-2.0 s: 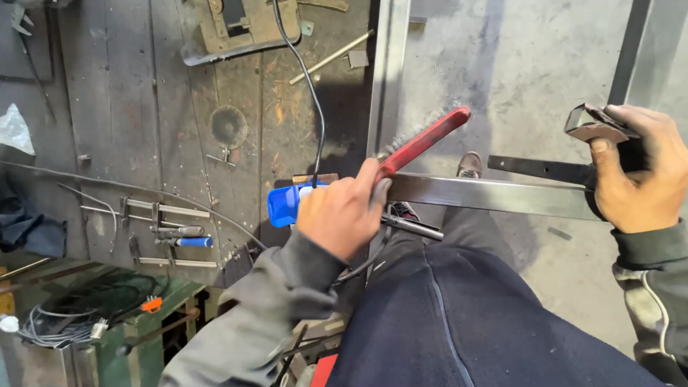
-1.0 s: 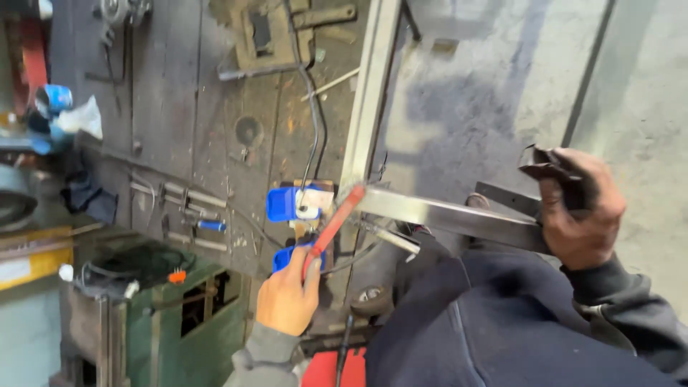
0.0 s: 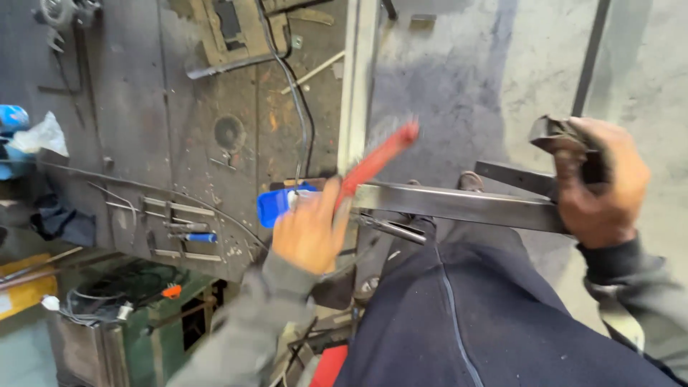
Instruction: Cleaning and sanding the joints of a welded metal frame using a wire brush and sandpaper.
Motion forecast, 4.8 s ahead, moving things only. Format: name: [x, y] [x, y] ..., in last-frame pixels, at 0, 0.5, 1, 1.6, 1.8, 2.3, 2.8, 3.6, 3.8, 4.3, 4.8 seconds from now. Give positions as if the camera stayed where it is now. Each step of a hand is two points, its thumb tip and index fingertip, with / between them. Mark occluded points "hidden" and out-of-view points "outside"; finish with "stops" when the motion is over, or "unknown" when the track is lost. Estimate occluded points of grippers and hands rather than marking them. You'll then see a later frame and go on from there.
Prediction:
red wire brush: [355, 180] [327, 229] [333, 229] [339, 123] [323, 177] [332, 99] [322, 166] [266, 228] [271, 203] [208, 177] [250, 181]
folded piece of sandpaper: [564, 140] [574, 139] [566, 136] [557, 139] [562, 138] [562, 138] [564, 141] [556, 134] [520, 141] [339, 153] [366, 126]
left hand: [344, 202]/[333, 176] [311, 254]/[304, 228] [319, 253]/[313, 223] [325, 152]/[307, 122] [323, 194]/[308, 171] [327, 123]/[315, 111] [329, 191]/[315, 160] [244, 288]/[235, 264] [238, 261]/[229, 242] [337, 180]/[312, 118] [350, 129]/[355, 101]
right hand: [561, 146]/[576, 126] [574, 153]/[588, 124] [566, 157]/[549, 151] [559, 153]/[578, 126] [568, 152]/[581, 124] [566, 155]/[583, 125] [563, 157]/[581, 126] [556, 152]/[570, 123] [514, 154]/[524, 128] [350, 166]/[343, 145] [357, 133]/[352, 114]

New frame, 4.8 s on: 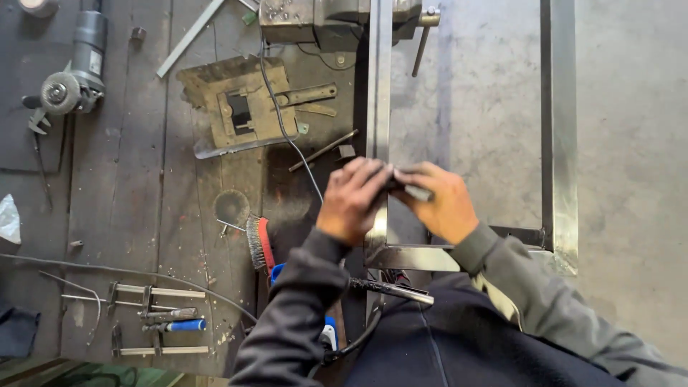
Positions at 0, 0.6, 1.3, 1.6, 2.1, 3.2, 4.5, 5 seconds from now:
folded piece of sandpaper: [404, 187] [413, 175] [404, 169] [406, 198] [420, 171] [386, 136] [440, 193] [445, 197]
left hand: [386, 191]/[394, 167] [393, 175]/[402, 151] [381, 179]/[391, 155] [378, 194]/[392, 178] [403, 163]/[407, 147] [380, 151]/[380, 126] [434, 200]/[431, 186] [442, 204]/[439, 187]
right hand: [396, 194]/[394, 178] [404, 178]/[399, 160] [392, 183]/[393, 163] [395, 203]/[395, 188] [408, 178]/[407, 164] [392, 154]/[387, 122] unknown

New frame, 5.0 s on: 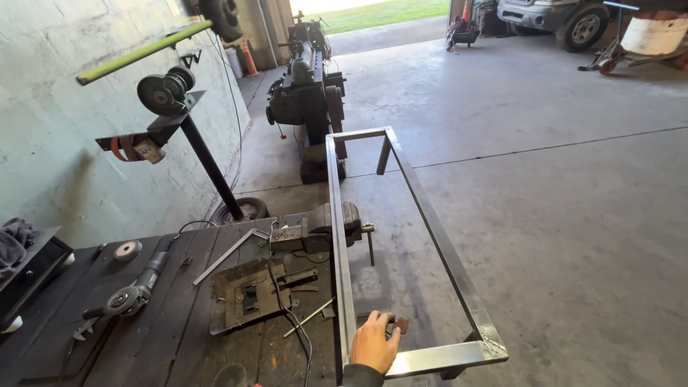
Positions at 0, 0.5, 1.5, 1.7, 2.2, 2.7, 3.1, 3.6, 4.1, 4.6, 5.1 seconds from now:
folded piece of sandpaper: [397, 326] [384, 308] outside outside [320, 385] [324, 372] [318, 382] outside outside outside outside
left hand: [395, 331]/[391, 320] [387, 322]/[382, 307] outside outside [318, 386]/[322, 375] [325, 379]/[321, 370] [319, 381]/[319, 376] outside outside outside outside/[318, 385]

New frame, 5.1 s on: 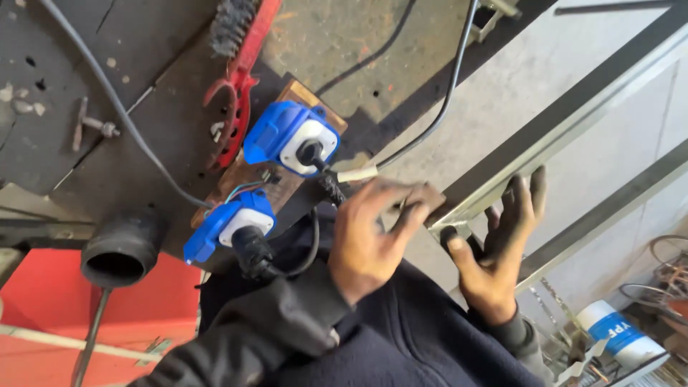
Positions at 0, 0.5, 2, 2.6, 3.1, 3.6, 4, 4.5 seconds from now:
folded piece of sandpaper: [417, 201] [430, 187] [434, 202] [447, 207] [460, 200] [467, 259] [465, 249] [460, 225]
left hand: [423, 215]/[419, 196] [431, 218]/[441, 199] [448, 225]/[458, 206] [449, 221]/[463, 208] [459, 224]/[479, 196] [454, 268]/[485, 252] [441, 270]/[481, 250] [450, 268]/[481, 252]
right hand: [455, 236]/[520, 179] [445, 233]/[518, 178] [470, 230]/[499, 186] [464, 230]/[486, 185] [462, 230]/[489, 182] [487, 242]/[508, 190] [510, 252]/[534, 194] [479, 273]/[477, 216]

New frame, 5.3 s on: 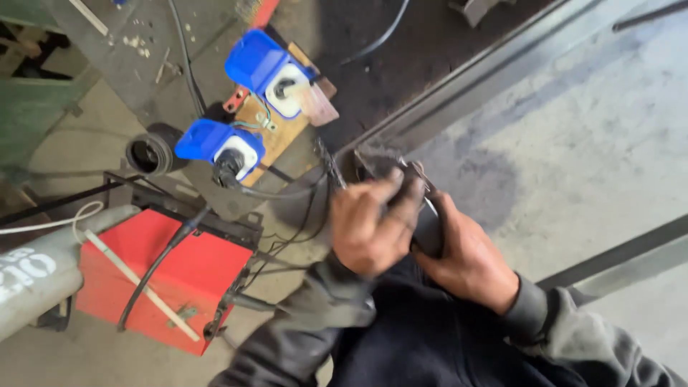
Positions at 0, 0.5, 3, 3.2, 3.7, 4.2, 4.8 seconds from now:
folded piece of sandpaper: [406, 181] [404, 158] [451, 133] [447, 127] [500, 34] [425, 219] [446, 153]
left hand: [396, 167]/[398, 154] [416, 161]/[422, 143] [428, 143]/[455, 143] [420, 144]/[450, 142] [470, 58]/[511, 29] [427, 235]/[426, 214] [383, 120]/[372, 109]

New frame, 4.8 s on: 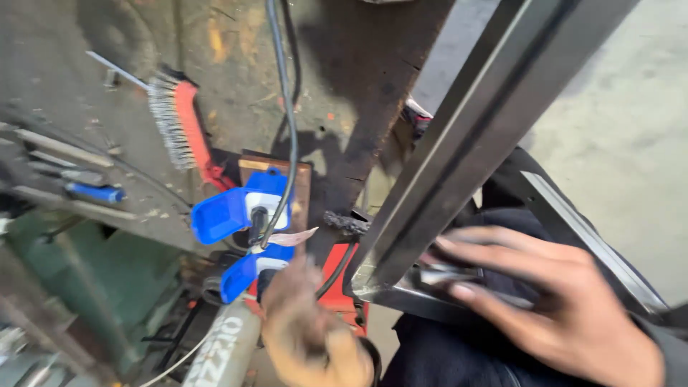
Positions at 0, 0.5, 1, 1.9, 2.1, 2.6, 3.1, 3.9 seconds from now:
folded piece of sandpaper: [446, 272] [436, 289] [445, 274] [442, 274] [443, 269] [436, 277] [444, 264] [441, 273]
left hand: [343, 314]/[326, 299] [354, 286]/[358, 241] [342, 299]/[343, 249] [342, 302]/[339, 255] [341, 301]/[339, 255] [337, 300]/[339, 257] [335, 301]/[339, 258] [321, 310]/[343, 253]
right hand: [464, 304]/[443, 268] [429, 302]/[416, 272] [441, 297]/[443, 267] [442, 293]/[442, 275] [441, 290]/[443, 272] [435, 297]/[438, 287] [441, 285]/[445, 268] [441, 288]/[439, 278]

